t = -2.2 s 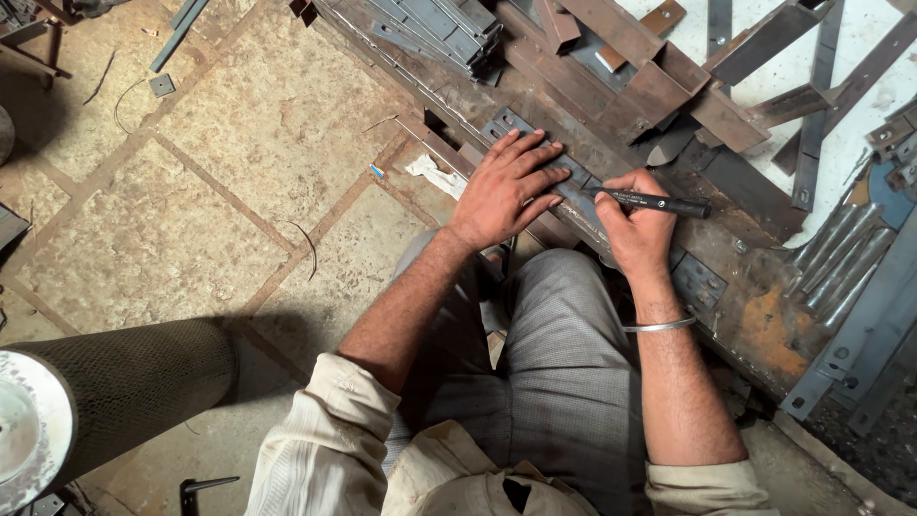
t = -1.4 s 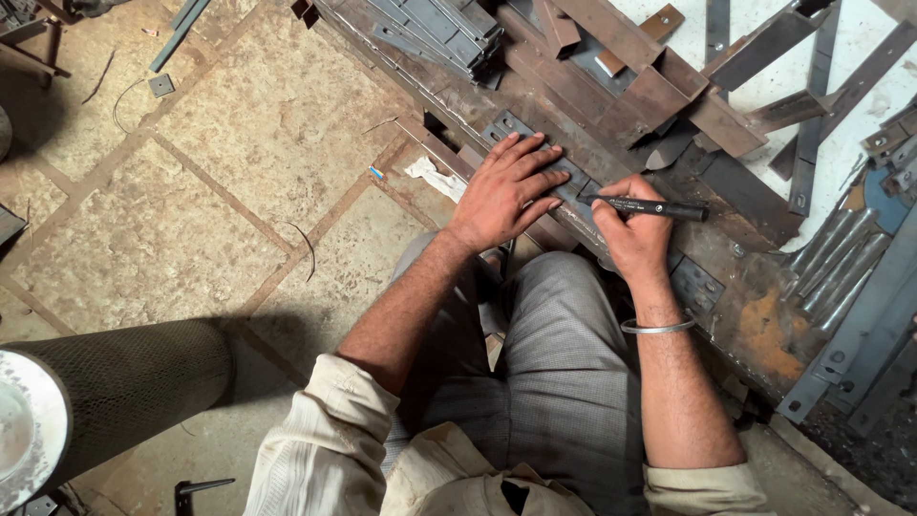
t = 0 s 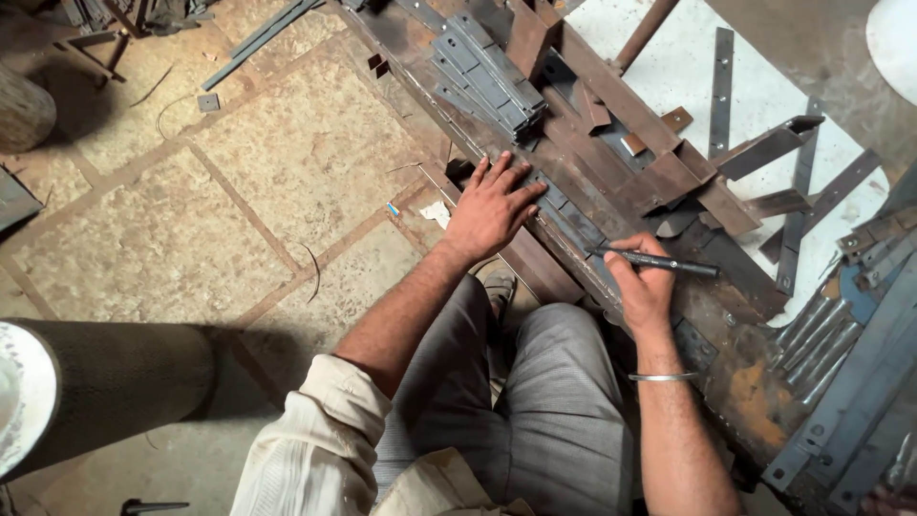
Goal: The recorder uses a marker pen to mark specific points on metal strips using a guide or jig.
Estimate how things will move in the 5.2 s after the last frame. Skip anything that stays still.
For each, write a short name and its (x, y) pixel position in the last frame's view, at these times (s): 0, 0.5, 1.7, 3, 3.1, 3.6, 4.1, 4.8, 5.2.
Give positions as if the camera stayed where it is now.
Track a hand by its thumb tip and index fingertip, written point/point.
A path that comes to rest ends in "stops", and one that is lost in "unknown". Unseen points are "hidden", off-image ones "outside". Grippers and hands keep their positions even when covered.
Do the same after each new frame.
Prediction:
black marker pen: (656, 261) (621, 224) (620, 220) (623, 230) (627, 231) (693, 372) (692, 396) (669, 436) (781, 432)
gray metal strip with end holes: (590, 261) (590, 261) (590, 261) (590, 261) (590, 261) (590, 261) (620, 282) (621, 289) outside
left hand: (536, 210)/(541, 185) (538, 211)/(544, 184) (539, 209)/(544, 181) (543, 209)/(548, 182) (543, 209)/(548, 180) (539, 210)/(547, 181) (540, 257)/(537, 241) (647, 341)/(646, 352) (694, 423)/(693, 387)
right hand: (608, 256)/(614, 251) (582, 216)/(588, 214) (579, 213)/(586, 210) (581, 223)/(586, 218) (588, 220)/(594, 215) (667, 328)/(681, 313) (683, 366)/(721, 354) (648, 392)/(682, 376) (766, 383)/(817, 391)

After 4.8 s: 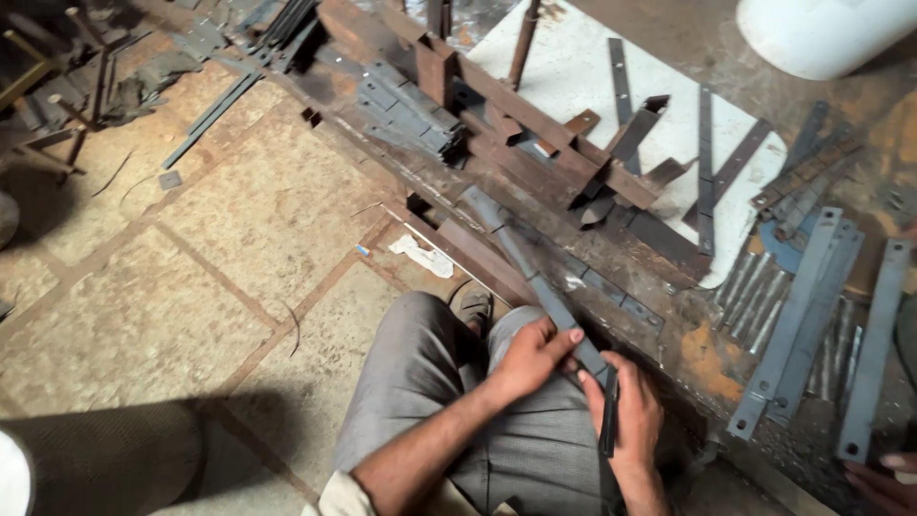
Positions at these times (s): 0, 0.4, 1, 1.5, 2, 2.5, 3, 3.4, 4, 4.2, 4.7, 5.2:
black marker pen: (610, 409) (693, 377) (715, 296) (724, 408) (735, 361) (782, 379) (825, 422) (739, 463) (638, 379) (638, 353) stops
gray metal strip with end holes: (539, 284) (755, 231) (704, 169) stops
gray metal strip with end holes: hidden hidden hidden hidden hidden (819, 304) (821, 328) (698, 238) (553, 292) (551, 278) (547, 285) (549, 286)
left hand: (573, 326)/(577, 338) (611, 381)/(609, 353) (559, 355)/(560, 345) (543, 352)/(546, 345) (531, 351)/(535, 346) (524, 351)/(529, 349) (527, 344)/(531, 344) (549, 323)/(558, 313) (524, 262)/(533, 279) (526, 256)/(523, 287) (461, 220)/(448, 204) (456, 218)/(448, 204)
right hand: (584, 373)/(609, 351) (672, 338)/(711, 334) (701, 262)/(718, 264) (725, 378)/(761, 372) (756, 363)/(771, 341) (780, 380)/(807, 370) (787, 393)/(815, 388) (699, 408)/(732, 407) (617, 353)/(641, 341) (619, 337)/(641, 329) (613, 344)/(637, 340) (611, 342)/(636, 340)

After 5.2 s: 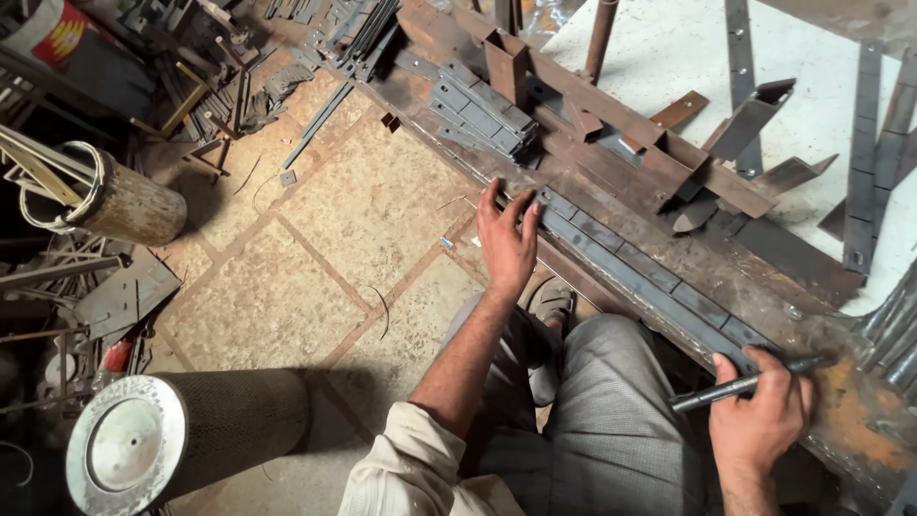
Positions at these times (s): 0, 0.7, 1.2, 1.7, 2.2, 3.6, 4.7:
black marker pen: (745, 384) (760, 401) (751, 393) (826, 406) (797, 368) (786, 369) (783, 376)
gray metal strip with end holes: (640, 290) (626, 277) (634, 277) (617, 276) stops
left hand: (537, 208)/(529, 192) (522, 200)/(515, 189) (526, 200)/(521, 190) (594, 272)/(589, 236) (665, 344)/(673, 300) stops
right hand: (717, 361)/(752, 364) (735, 372)/(786, 371) (741, 365)/(779, 360) (807, 378)/(820, 353) (737, 347)/(743, 342) (731, 347)/(736, 343) (729, 353)/(733, 348)

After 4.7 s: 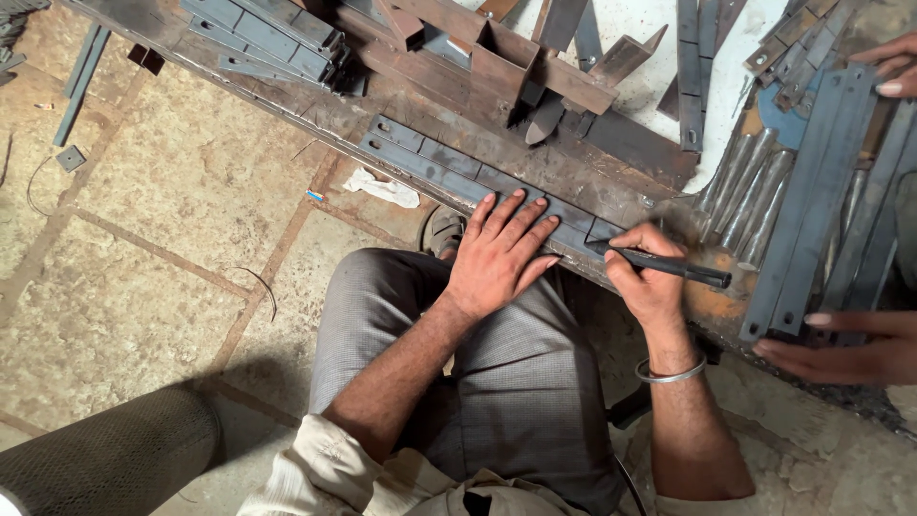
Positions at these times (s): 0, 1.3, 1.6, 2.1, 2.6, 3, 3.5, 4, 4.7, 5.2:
black marker pen: (661, 264) (664, 252) (682, 248) (622, 217) (613, 227) (611, 225) (620, 215) (626, 213) (557, 182) (546, 185)
left hand: (555, 261)/(553, 217) (554, 259)/(552, 215) (543, 257)/(537, 201) (516, 233)/(506, 174) (516, 232)/(506, 174) (517, 231)/(506, 173) (516, 231)/(506, 172) (497, 221)/(482, 158) (449, 197)/(433, 140) (449, 197)/(432, 139)
right hand: (613, 252)/(616, 247) (611, 240)/(618, 239) (626, 237)/(633, 230) (573, 218)/(578, 213) (566, 226)/(571, 218) (566, 225)/(571, 217) (571, 212)/(577, 208) (577, 205)/(584, 197) (512, 186)/(517, 177) (503, 191)/(508, 183)

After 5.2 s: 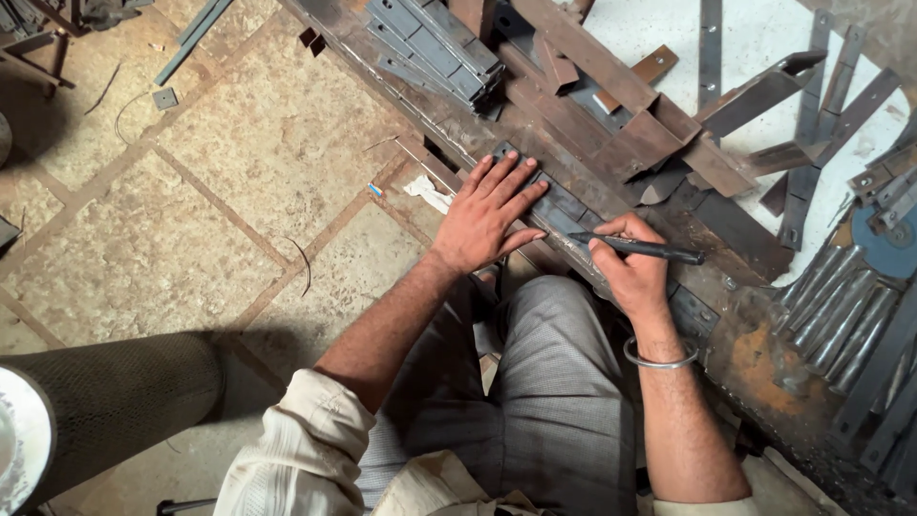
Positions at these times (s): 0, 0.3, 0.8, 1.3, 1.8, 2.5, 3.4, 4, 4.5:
black marker pen: (638, 247) (635, 246) (636, 244) (642, 239) (665, 233) (649, 227) (587, 202) (585, 202) (595, 193)
left hand: (543, 234)/(544, 179) (544, 234)/(544, 179) (544, 233)/(543, 176) (543, 234)/(544, 177) (539, 233)/(541, 175) (506, 204)/(501, 147) stops
right hand: (594, 241)/(600, 236) (592, 241)/(598, 235) (593, 239)/(599, 233) (598, 231)/(606, 228) (620, 222)/(629, 216) (601, 220)/(609, 213) (546, 197)/(552, 191) (546, 197)/(551, 191) (554, 187)/(559, 181)

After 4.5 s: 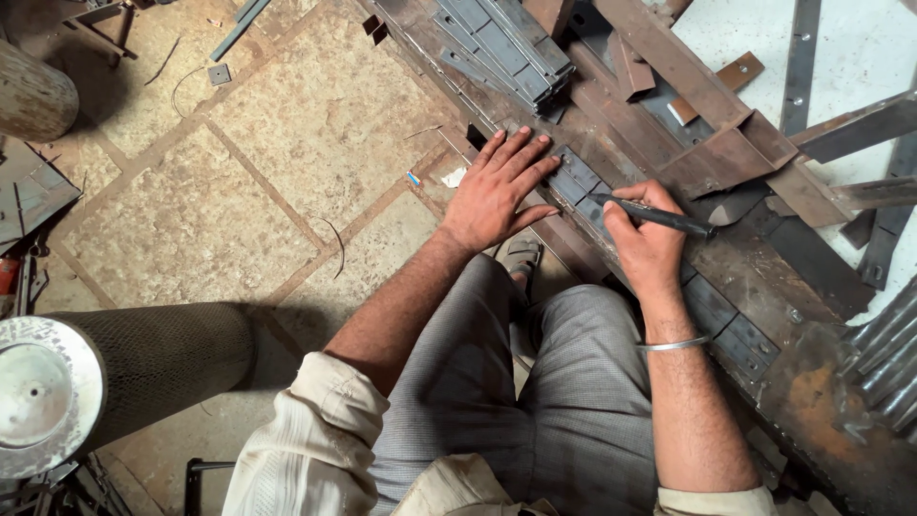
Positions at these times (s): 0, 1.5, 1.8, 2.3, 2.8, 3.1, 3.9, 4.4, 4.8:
black marker pen: (655, 215) (667, 378) (681, 431) outside (869, 392) outside hidden hidden hidden
gray metal strip with end holes: (625, 259) (617, 257) (646, 290) outside outside stops
left hand: (556, 214)/(556, 155) (615, 270)/(613, 280) (657, 346)/(637, 349) (688, 391)/(693, 370) (638, 345)/(648, 336) (634, 334)/(643, 324) (606, 326)/(619, 317) (583, 319)/(598, 314) (584, 318)/(599, 315)
right hand: (610, 204)/(616, 199) (667, 346)/(687, 323) (668, 399)/(697, 390) (896, 280)/outside (884, 353)/(896, 348) outside outside outside (884, 439)/outside

